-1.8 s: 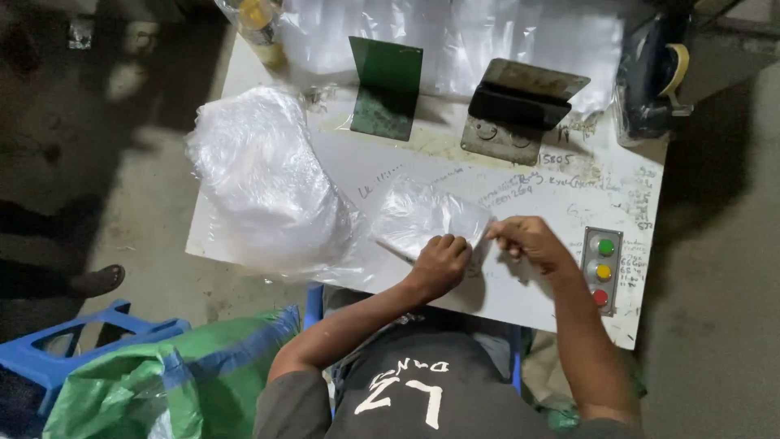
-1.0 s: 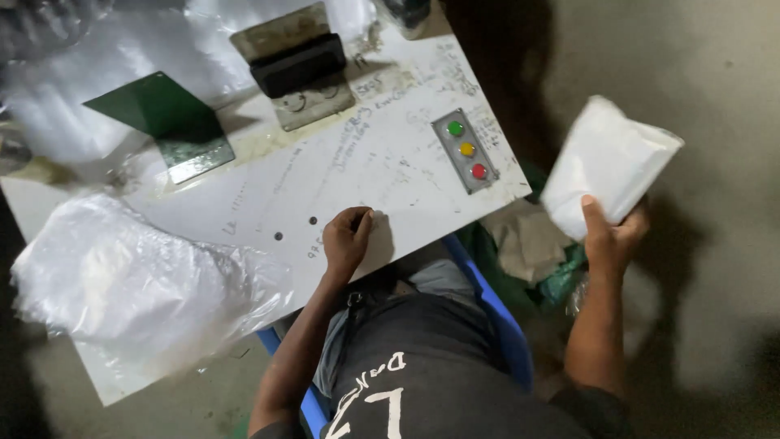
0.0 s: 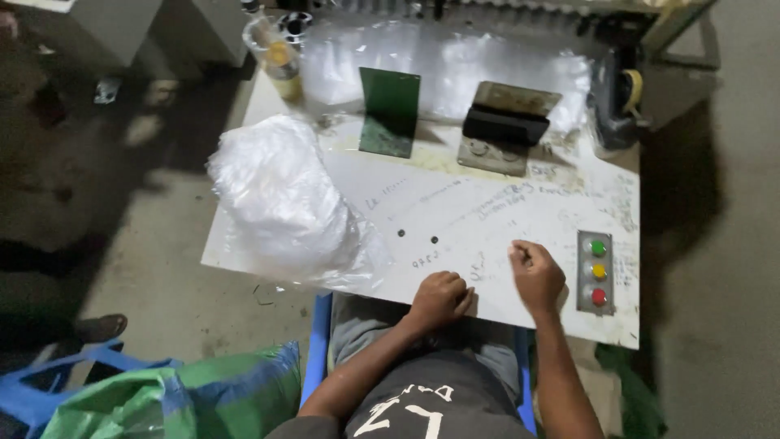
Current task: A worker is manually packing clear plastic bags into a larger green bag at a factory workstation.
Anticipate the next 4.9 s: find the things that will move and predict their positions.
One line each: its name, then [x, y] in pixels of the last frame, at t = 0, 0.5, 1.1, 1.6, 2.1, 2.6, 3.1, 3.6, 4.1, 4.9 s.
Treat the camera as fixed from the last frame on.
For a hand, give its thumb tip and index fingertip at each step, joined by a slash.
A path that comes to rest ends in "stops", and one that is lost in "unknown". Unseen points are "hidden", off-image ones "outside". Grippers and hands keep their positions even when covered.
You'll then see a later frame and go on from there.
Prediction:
stack of clear plastic bags: [366, 61] [366, 61] [366, 61] [366, 61] [380, 50] [350, 55] [448, 266] [466, 159] [446, 232] [444, 247]
stack of clear plastic bags: [518, 71] [518, 71] [518, 71] [518, 71] [515, 77] [584, 163] [561, 214] stops
left hand: [472, 290]/[460, 297] [471, 291]/[458, 294] [306, 118]/[315, 120] [294, 68]/[320, 97] [358, 54]/[356, 66] [360, 116]/[351, 119] [417, 208]/[425, 222] [442, 199]/[441, 192] [413, 247]/[401, 264] [421, 239]/[422, 226]
right hand: [513, 250]/[515, 246] [480, 232]/[481, 230] [582, 164]/[582, 159] [587, 78]/[588, 86] [531, 99]/[544, 94] [598, 209]/[583, 191] [507, 225]/[479, 218] [480, 195]/[484, 187] [491, 264]/[485, 268] [463, 288]/[458, 273]

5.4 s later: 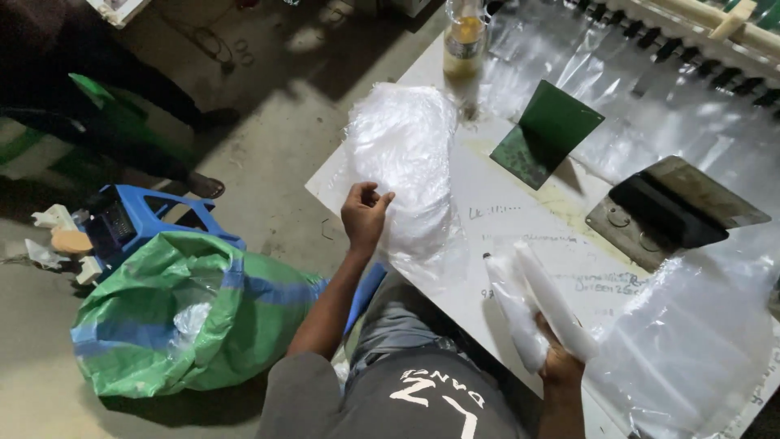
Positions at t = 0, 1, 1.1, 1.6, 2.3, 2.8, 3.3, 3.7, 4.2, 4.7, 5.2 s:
stack of clear plastic bags: [536, 305] [684, 363] [686, 376] [576, 329] [585, 327] [527, 321] [564, 315] [592, 293] [542, 261] [534, 262] [544, 261]
single clear plastic bag: hidden [554, 279] [563, 293] [556, 287] [537, 262] [574, 284] [604, 296] [614, 284] [550, 265] [555, 258] [564, 262]
left hand: [391, 194]/[377, 188] [535, 260]/[526, 274] [532, 247]/[550, 272] [519, 300]/[520, 268] [471, 225]/[485, 236] [505, 281]/[496, 273] [518, 272]/[543, 264] [565, 308]/[567, 309] [546, 357]/[555, 350] [522, 259]/[530, 235] [512, 255]/[524, 229]
right hand: [525, 319]/[540, 304] [672, 387]/[678, 382] [666, 397]/[682, 402] [558, 362]/[566, 328] [576, 375]/[588, 329] [530, 336]/[543, 321] [547, 339]/[552, 307] [570, 314]/[575, 305] [593, 303]/[562, 288] [649, 289]/[666, 275] [522, 262]/[571, 246]

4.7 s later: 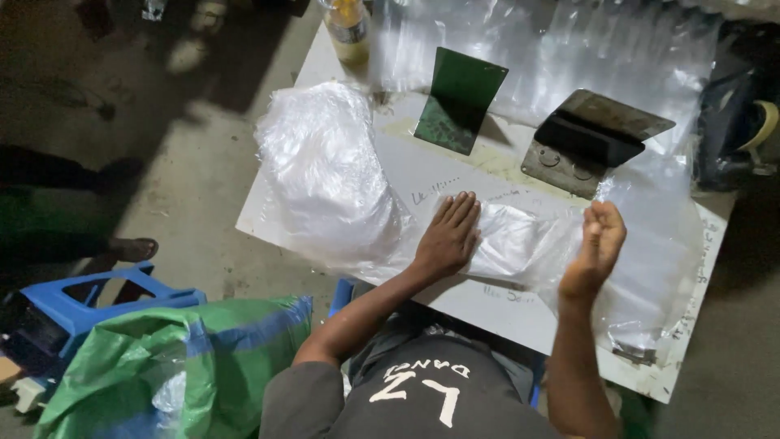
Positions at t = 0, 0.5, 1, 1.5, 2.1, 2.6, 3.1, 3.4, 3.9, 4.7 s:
stack of clear plastic bags: [494, 241] [503, 236] [494, 246] [494, 246] [494, 246] [494, 246] [494, 246] [490, 249] [484, 253] [475, 319]
stack of clear plastic bags: [646, 250] [646, 250] [632, 255] [592, 311] [507, 392] [481, 367] [495, 266] [480, 249] [484, 246] [491, 292]
single clear plastic bag: [512, 241] [522, 238] [517, 256] [517, 256] [517, 256] [517, 256] [517, 256] [517, 256] [517, 256] [481, 334]
left hand: [481, 230]/[481, 204] [471, 228]/[474, 200] [459, 236]/[465, 225] [569, 316]/[565, 274] [463, 349]/[461, 362] [467, 306]/[489, 338] [467, 268]/[459, 246] [473, 256]/[461, 219] [478, 238]/[460, 201] [438, 270]/[430, 258]
right hand: [602, 225]/[612, 205] [482, 233]/[521, 202] [637, 244]/[716, 226] [582, 353]/[607, 320] [492, 372]/[448, 358] [521, 403]/[485, 342] [504, 279]/[511, 256] [486, 251]/[508, 224] [512, 245]/[565, 221] [495, 311]/[495, 288]

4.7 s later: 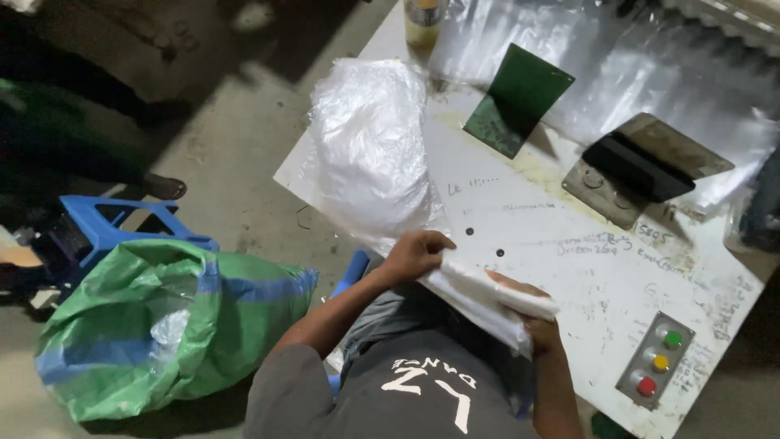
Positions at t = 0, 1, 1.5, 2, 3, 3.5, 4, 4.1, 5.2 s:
stack of clear plastic bags: [478, 307] [625, 343] [571, 321] [542, 301] [552, 240] [536, 264] [547, 262] [546, 262] [513, 331]
stack of clear plastic bags: [500, 287] [656, 350] [605, 314] [567, 293] hidden hidden hidden hidden hidden
single clear plastic bag: hidden [539, 282] [516, 279] [509, 278] [539, 240] [534, 268] [556, 272] [555, 272] [505, 330]
left hand: [451, 257]/[446, 243] [495, 219]/[522, 250] [489, 256]/[485, 259] [494, 258]/[488, 255] [556, 326]/[555, 325] [529, 336]/[543, 305] [519, 264]/[534, 232] [520, 258]/[535, 233] [524, 292]/[523, 270]
right hand: [497, 309]/[502, 288] [629, 349]/[634, 339] [587, 337]/[601, 317] [536, 326]/[553, 283] [579, 274]/[568, 272] [625, 271]/[630, 266] [477, 247]/[510, 217] [496, 250]/[530, 224] [542, 300]/[556, 286]

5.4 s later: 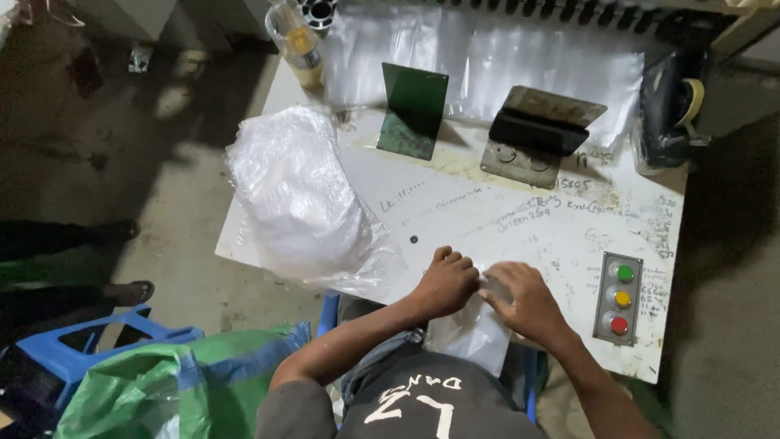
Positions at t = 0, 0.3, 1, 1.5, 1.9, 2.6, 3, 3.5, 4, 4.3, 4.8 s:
stack of clear plastic bags: [469, 327] [470, 315] [451, 238] [439, 222] [416, 226] [440, 237] [469, 266] [707, 419] hidden hidden hidden
single clear plastic bag: [469, 327] [470, 315] [451, 238] [439, 222] [416, 226] [440, 237] [469, 266] [707, 419] hidden hidden hidden
stack of clear plastic bags: [555, 71] [555, 71] [555, 71] [555, 71] [555, 71] [555, 71] [555, 71] [555, 71] [555, 71] [555, 71] [529, 77]
left hand: [477, 282]/[470, 277] [476, 280]/[469, 262] [452, 255]/[446, 247] [425, 240]/[423, 236] [405, 246]/[402, 238] [460, 262]/[462, 258] [489, 286]/[489, 283] [484, 271]/[486, 262] [354, 137]/[342, 156] [300, 88]/[326, 119] [384, 60]/[370, 75]
right hand: [480, 292]/[486, 276] [487, 282]/[499, 288] [510, 288]/[501, 281] [549, 257]/[546, 258] [715, 115]/[685, 136] [594, 211]/[597, 214] [485, 281]/[491, 259] [707, 428]/[729, 414] [649, 313]/[653, 303] [604, 156]/[623, 162] [557, 105]/[574, 101]

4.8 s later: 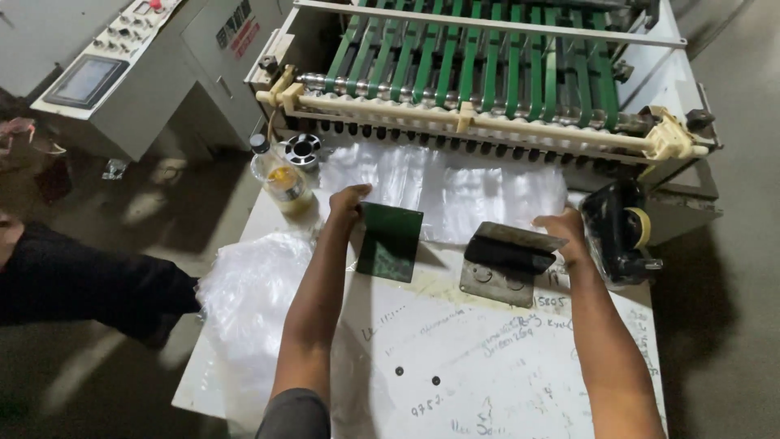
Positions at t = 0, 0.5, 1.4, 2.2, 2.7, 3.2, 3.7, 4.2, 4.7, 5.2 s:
stack of clear plastic bags: [380, 177] [347, 190] [454, 410] [459, 358] [458, 361] [453, 417] [461, 407] [608, 424] [503, 416] [457, 427]
stack of clear plastic bags: [506, 201] [611, 306] [603, 396] stops
single clear plastic bag: hidden hidden hidden hidden hidden hidden hidden [458, 391] [431, 396] [437, 388]
left hand: [371, 183]/[356, 194] [343, 217]/[337, 229] [429, 365]/[424, 365] [418, 383]/[417, 392] [414, 361]/[388, 343] [420, 395]/[414, 367] [293, 368]/[287, 374] [428, 355]/[458, 355] [392, 359]/[396, 368] [429, 397]/[425, 397]
right hand: [532, 221]/[546, 216] [622, 339]/[623, 316] [507, 375]/[502, 384] [505, 395]/[507, 406] [482, 404]/[479, 367] outside/[463, 398] [476, 413]/[476, 393] [605, 437]/[619, 420] outside/[507, 421] [486, 435]/[488, 406]

